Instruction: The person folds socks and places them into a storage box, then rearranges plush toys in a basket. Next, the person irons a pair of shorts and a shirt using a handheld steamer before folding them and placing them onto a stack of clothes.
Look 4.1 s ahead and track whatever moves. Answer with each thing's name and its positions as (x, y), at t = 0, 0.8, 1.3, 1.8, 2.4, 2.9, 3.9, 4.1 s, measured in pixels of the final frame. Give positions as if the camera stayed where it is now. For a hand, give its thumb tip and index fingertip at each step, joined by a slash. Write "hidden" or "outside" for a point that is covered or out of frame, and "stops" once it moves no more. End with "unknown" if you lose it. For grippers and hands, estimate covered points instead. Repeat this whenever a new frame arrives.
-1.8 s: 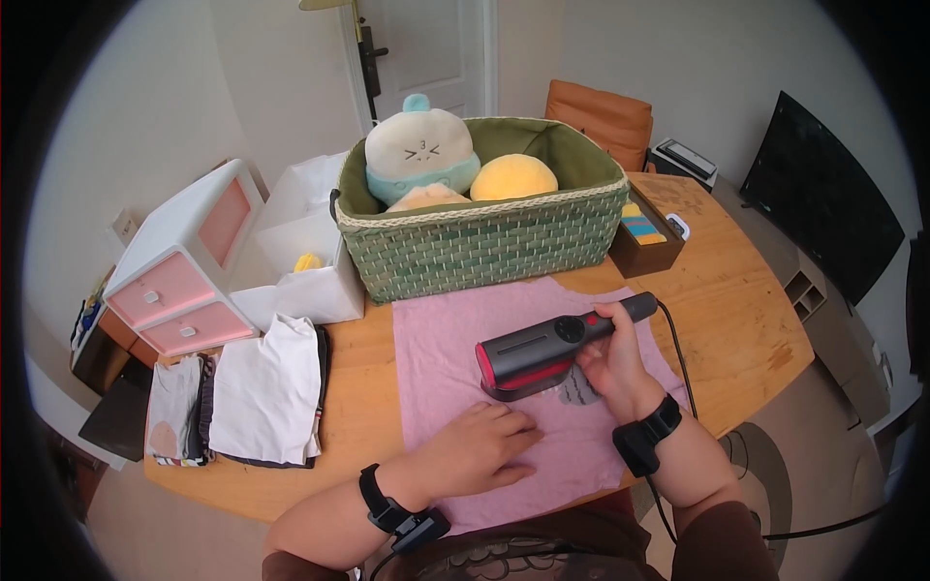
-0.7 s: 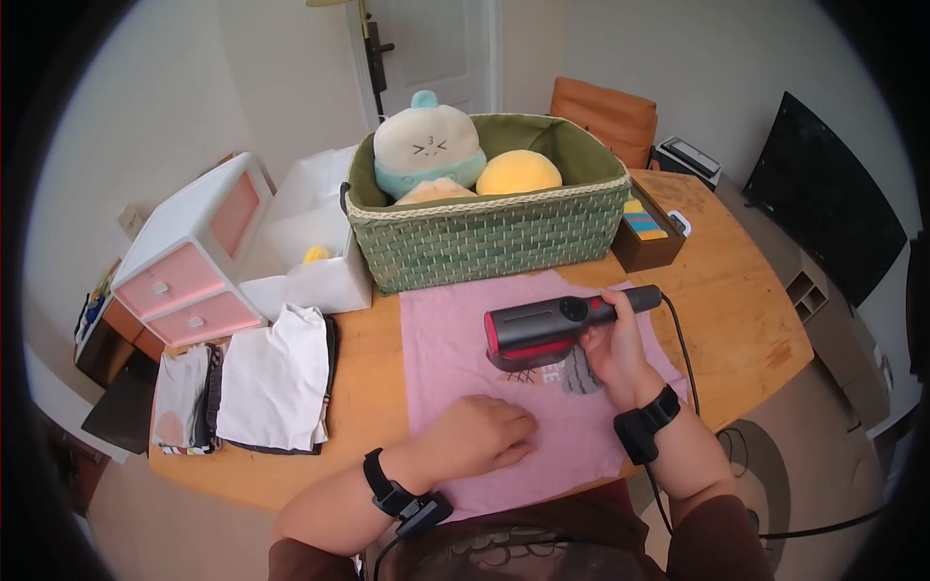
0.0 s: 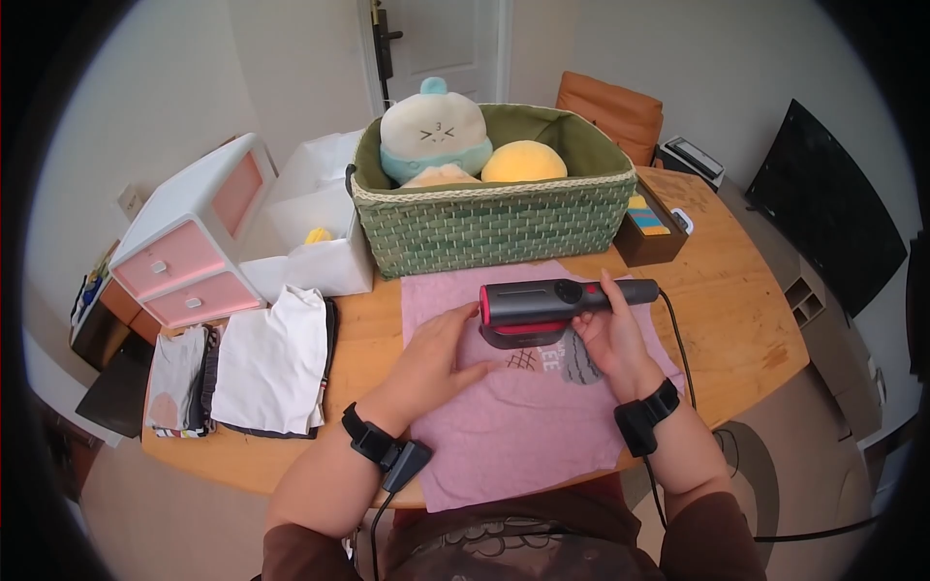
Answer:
black and red handheld steamer: (551, 305) (542, 302) (531, 298) (546, 294) (551, 295) (567, 313) stops
right hand: (605, 271)/(591, 285) (598, 273)/(573, 288) (591, 273)/(556, 296) (600, 271)/(592, 290) (602, 274)/(590, 282) (619, 279)/(612, 292) stops

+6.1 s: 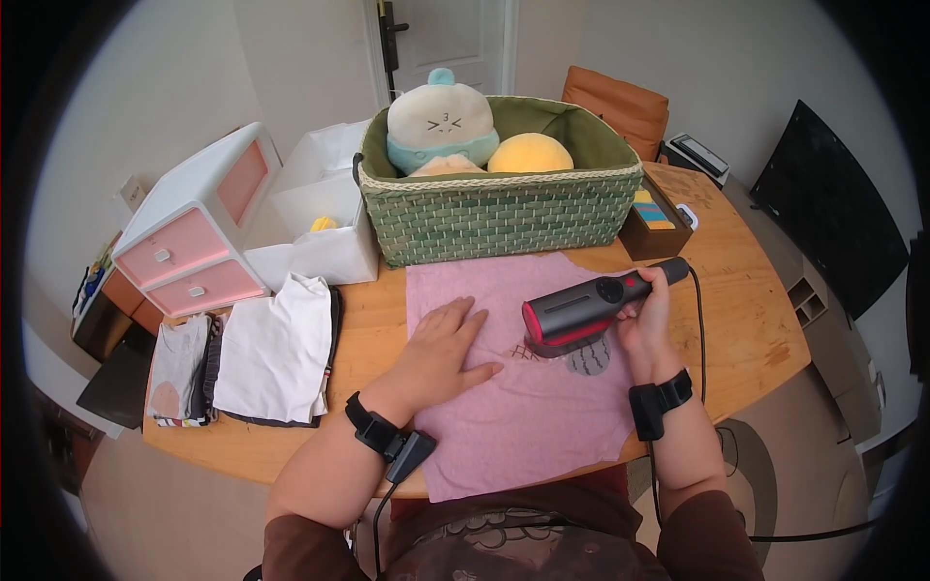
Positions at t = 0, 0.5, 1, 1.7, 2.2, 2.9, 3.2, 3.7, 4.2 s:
black and red handheld steamer: (591, 305) (597, 305) (599, 304) (576, 299) (598, 271) (604, 262) (589, 275) (588, 272) (566, 288)
right hand: (644, 264)/(636, 279) (649, 263)/(643, 276) (651, 262)/(646, 276) (628, 263)/(616, 273) (652, 253)/(641, 262) (657, 254)/(647, 262) (642, 260)/(632, 269) (640, 259)/(629, 268) (622, 265)/(610, 276)

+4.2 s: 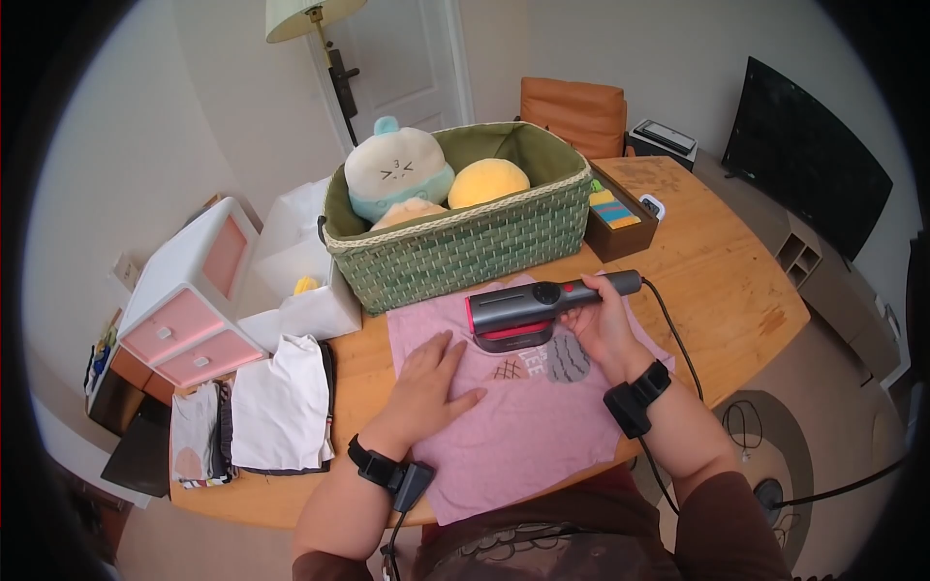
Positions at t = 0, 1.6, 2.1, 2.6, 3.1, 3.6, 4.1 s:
black and red handheld steamer: (535, 306) (544, 301) (550, 287) (548, 304) (549, 283) (547, 307) (551, 290)
left hand: (477, 394)/(458, 342) (478, 393)/(458, 341) (478, 394)/(458, 341) (455, 370)/(434, 328) (448, 365)/(422, 325) unknown
right hand: (585, 273)/(575, 286) (594, 268)/(587, 278) (599, 264)/(592, 275) (598, 266)/(590, 277) (598, 260)/(589, 270) (598, 269)/(588, 279) (601, 263)/(592, 272)

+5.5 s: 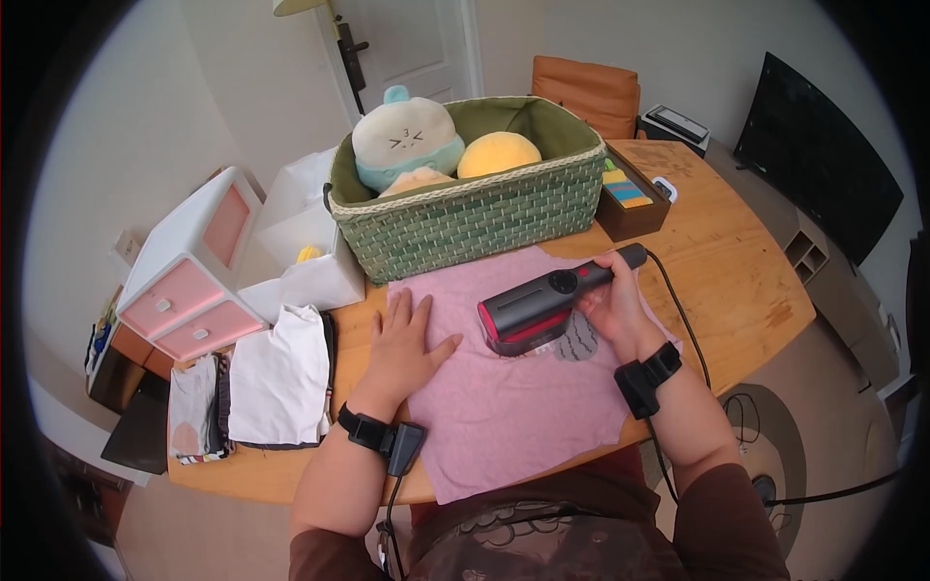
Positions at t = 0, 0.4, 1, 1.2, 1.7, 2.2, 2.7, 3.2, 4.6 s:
black and red handheld steamer: (549, 298) (561, 284) (565, 279) (580, 276) (613, 287) (576, 333) (590, 315) (569, 320) (593, 310)
right hand: (597, 253)/(589, 265) (609, 246)/(599, 257) (615, 245)/(608, 255) (629, 245)/(623, 254) (670, 259)/(659, 266) (636, 301)/(624, 305) (649, 291)/(638, 300) (641, 300)/(613, 322) (658, 301)/(647, 310)

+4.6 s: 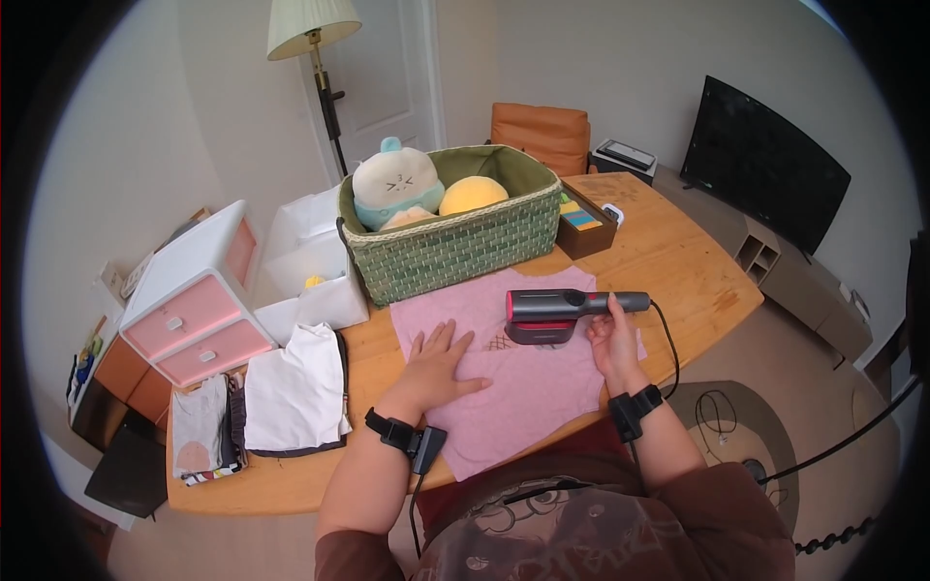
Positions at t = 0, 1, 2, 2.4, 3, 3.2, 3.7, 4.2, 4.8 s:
black and red handheld steamer: (562, 309) (549, 305) (608, 264) (607, 259) (594, 229) (580, 223) (561, 224) (556, 222) (588, 245)

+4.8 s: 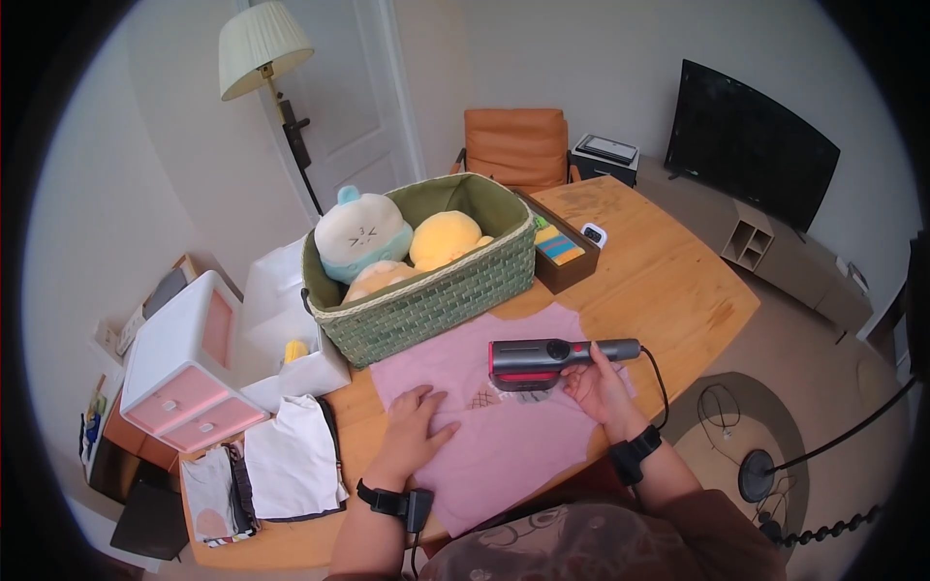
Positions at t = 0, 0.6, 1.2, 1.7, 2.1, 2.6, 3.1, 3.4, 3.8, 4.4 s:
black and red handheld steamer: (548, 359) (621, 318) (640, 306) stops
pink sleeveless shirt: (491, 410) (491, 410) (491, 410) (493, 409) (497, 413) (457, 363) (470, 391) (476, 402) (480, 411) (484, 411)
left hand: (454, 427)/(443, 395) (452, 427)/(441, 395) (399, 404)/(392, 386) (404, 408)/(391, 388) (399, 408)/(389, 403) (332, 361)/(325, 345) (393, 474)/(399, 465) (406, 498)/(408, 485) (417, 507)/(412, 492) (375, 394)/(373, 378)
right hand: (596, 342)/(573, 359) (669, 315)/(649, 318) (641, 313)/(632, 318) (559, 326)/(552, 315) (578, 328)/(575, 319) (576, 252)/(578, 250) (591, 376)/(592, 373) (596, 403)/(597, 393) (603, 398)/(603, 390) (546, 329)/(534, 320)

